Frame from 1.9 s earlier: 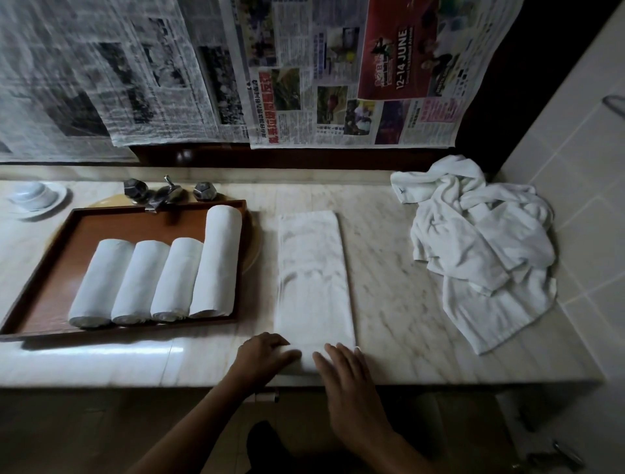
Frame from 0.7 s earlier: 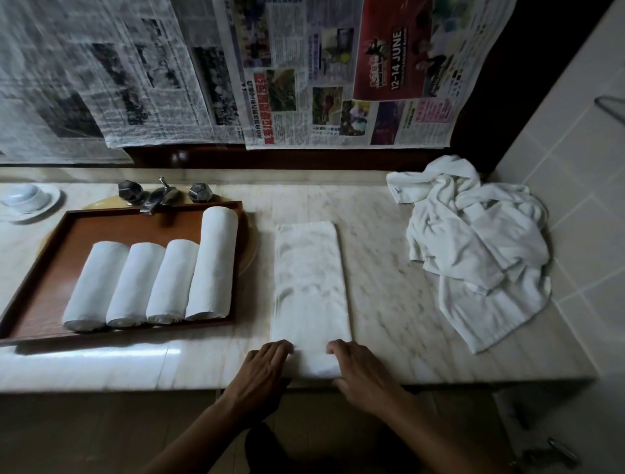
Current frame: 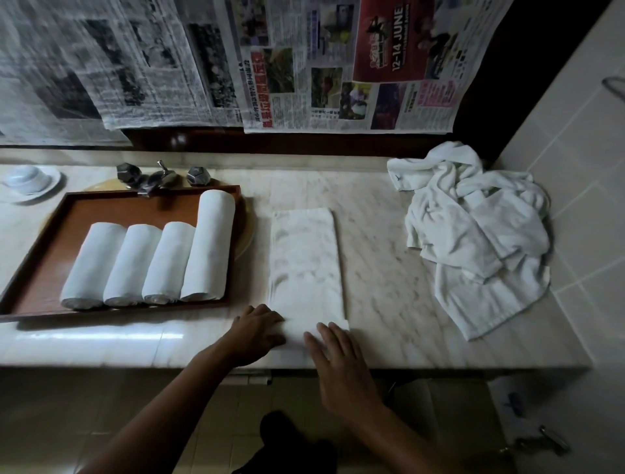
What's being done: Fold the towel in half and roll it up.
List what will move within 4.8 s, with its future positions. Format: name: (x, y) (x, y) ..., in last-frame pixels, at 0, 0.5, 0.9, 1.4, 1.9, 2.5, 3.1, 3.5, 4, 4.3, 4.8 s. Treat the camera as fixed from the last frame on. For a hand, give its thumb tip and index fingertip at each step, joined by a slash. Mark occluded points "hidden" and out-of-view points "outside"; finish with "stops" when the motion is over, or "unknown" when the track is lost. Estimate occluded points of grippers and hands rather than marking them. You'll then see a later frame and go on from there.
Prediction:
white hand towel: (307, 288) (305, 275) (302, 269) (299, 275) (302, 282) (303, 274) (298, 290) (296, 301) (296, 293) (296, 291) (297, 281)
left hand: (287, 339)/(281, 321) (295, 358)/(298, 312) (299, 332)/(297, 297) (309, 323)/(295, 313) (309, 321)/(296, 310) (312, 316)/(297, 307) (297, 333)/(288, 311) (276, 358)/(275, 328) (276, 332)/(283, 317) (277, 319)/(266, 316) (294, 324)/(289, 296)
right hand: (326, 372)/(311, 336) (320, 344)/(313, 308) (324, 325)/(310, 289) (311, 282)/(308, 265) (271, 251)/(267, 231) (317, 244)/(315, 237) (324, 351)/(311, 315) (320, 356)/(315, 328) (311, 345)/(303, 320) (307, 348)/(306, 313) (305, 317)/(306, 296)

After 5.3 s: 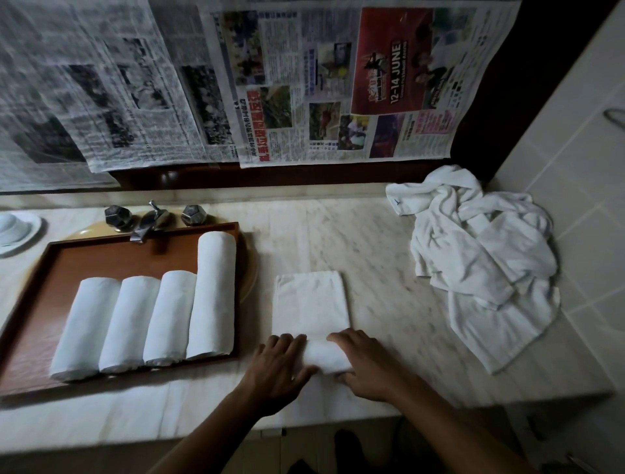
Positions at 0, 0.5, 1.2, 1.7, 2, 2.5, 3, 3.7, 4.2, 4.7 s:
white hand towel: (311, 326) (314, 352) (310, 347) (309, 357) (307, 354) (306, 343) (311, 365) (307, 358) (300, 342) (282, 354)
left hand: (315, 366)/(302, 336) (299, 381)/(294, 371) (299, 362)/(294, 344) (292, 372)/(286, 369) (292, 360)/(283, 368) (294, 365)/(285, 341) (306, 383)/(303, 366) (293, 356)/(278, 342) (285, 342)/(274, 346) (263, 341)/(253, 341)
right hand: (337, 374)/(330, 334) (338, 403)/(336, 353) (318, 397)/(318, 357) (321, 386)/(320, 364) (320, 388)/(314, 358) (320, 380)/(306, 337) (335, 396)/(312, 356) (335, 381)/(307, 333) (324, 350)/(302, 322) (287, 381)/(281, 316)

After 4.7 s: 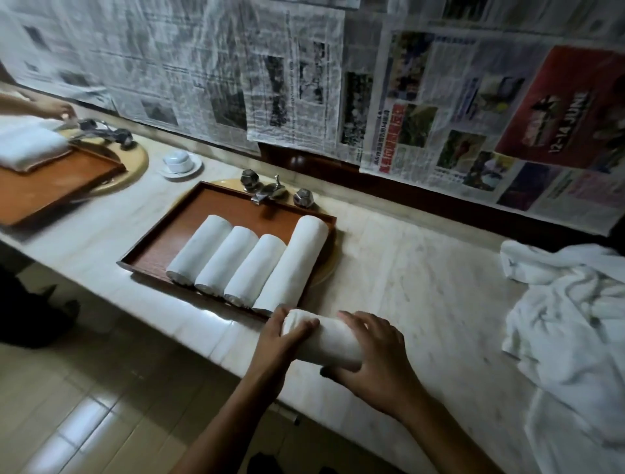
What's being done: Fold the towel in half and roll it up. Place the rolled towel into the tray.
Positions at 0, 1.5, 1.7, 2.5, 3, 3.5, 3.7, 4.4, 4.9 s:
white hand towel: (328, 340) (151, 238) (169, 241) (182, 247) (182, 246) (179, 242) (171, 239) stops
left hand: (316, 321)/(307, 317) (106, 233)/(117, 251) (131, 226)/(140, 249) (155, 234)/(168, 223) (156, 233)/(169, 226) (161, 241)/(168, 224) (184, 247)/(193, 230) (379, 331)/(392, 325) (483, 324)/(494, 319)
right hand: (322, 367)/(339, 309) (124, 197)/(160, 203) (147, 200)/(176, 204) (167, 250)/(198, 226) (167, 256)/(182, 240) (198, 284)/(208, 271) (232, 301)/(241, 287) (432, 435)/(446, 416) (555, 406)/(577, 396)

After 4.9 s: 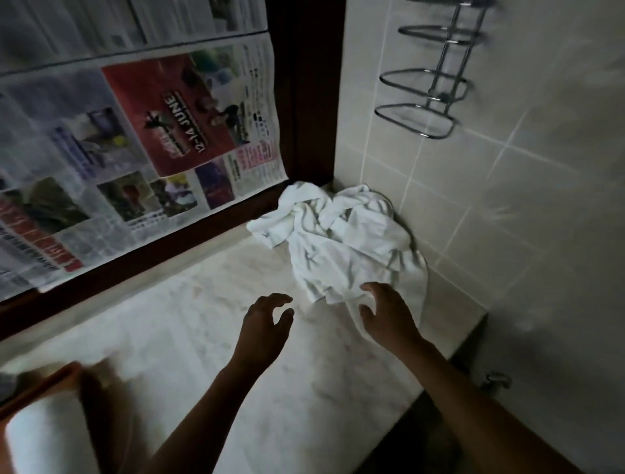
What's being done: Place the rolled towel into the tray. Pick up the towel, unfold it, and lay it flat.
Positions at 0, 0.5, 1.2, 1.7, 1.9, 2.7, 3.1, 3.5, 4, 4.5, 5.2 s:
white hand towel: (337, 256) (337, 247) (385, 252) (372, 396) (331, 473) outside outside outside outside outside outside
left hand: (289, 312)/(291, 300) (292, 276)/(293, 268) (355, 249)/(347, 228) (321, 319)/(330, 331) (280, 412)/(285, 427) outside outside outside outside outside outside
right hand: (362, 311)/(363, 291) (352, 269)/(363, 263) (388, 218)/(379, 213) (349, 309)/(352, 308) (319, 383)/(331, 388) outside outside outside outside (358, 470)/outside (374, 468)/outside

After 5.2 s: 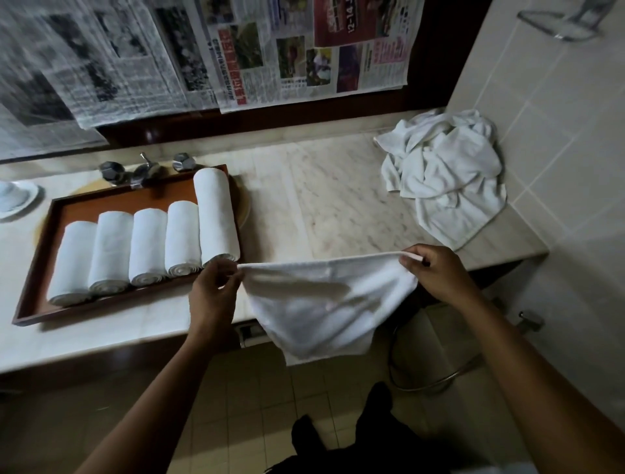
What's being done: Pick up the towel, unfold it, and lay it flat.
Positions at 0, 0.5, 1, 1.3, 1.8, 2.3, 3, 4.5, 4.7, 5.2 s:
white hand towel: (324, 303) (341, 315) (306, 305) (302, 324) (341, 332) (333, 242) (321, 205) (319, 217) (320, 217) (323, 225)
left hand: (243, 275)/(239, 268) (308, 267)/(324, 260) (267, 242)/(272, 253) (253, 286)/(255, 303) (262, 306)/(265, 320) (253, 167)/(259, 179) (252, 125)/(250, 129) (287, 181)/(276, 168) (311, 199)/(302, 182) (322, 220)/(313, 204)
right hand: (400, 259)/(401, 265) (343, 260)/(342, 222) (335, 268)/(357, 273) (353, 338)/(374, 331) (406, 286)/(408, 290) (388, 152)/(392, 159) (352, 112)/(357, 116) (336, 169)/(341, 156) (327, 199)/(327, 181) (333, 219)/(331, 202)

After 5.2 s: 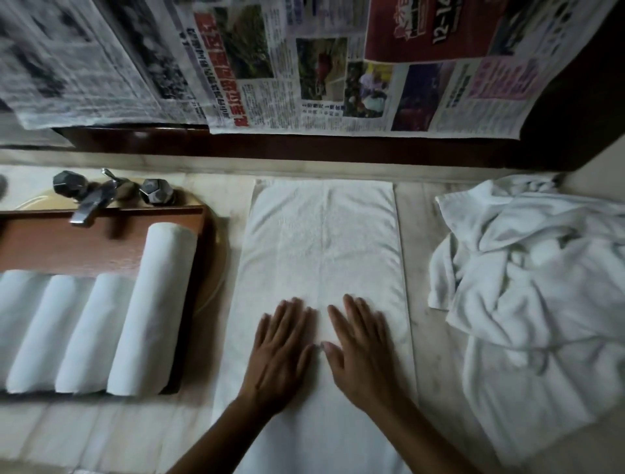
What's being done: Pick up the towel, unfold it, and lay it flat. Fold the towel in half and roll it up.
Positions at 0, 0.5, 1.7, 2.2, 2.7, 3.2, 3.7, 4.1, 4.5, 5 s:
white hand towel: (320, 323) (319, 332) (318, 338) (318, 338) (310, 342) (320, 342) (307, 345) (293, 321) stops
left hand: (309, 344)/(305, 309) (302, 385)/(298, 346) (265, 442)/(261, 390) (298, 387)/(288, 356) (394, 353)/(376, 319) (430, 347)/(403, 333) (339, 311)/(339, 336) (250, 312)/(256, 319) (234, 313)/(231, 325) (236, 314)/(229, 327)
right hand: (328, 341)/(334, 307) (327, 391)/(335, 351) (344, 419)/(358, 379) (379, 324)/(378, 314) (392, 223)/(398, 210) (407, 196)/(401, 196) (353, 192)/(354, 191) (270, 203)/(277, 206) (269, 214)/(279, 213) (277, 207)/(289, 209)

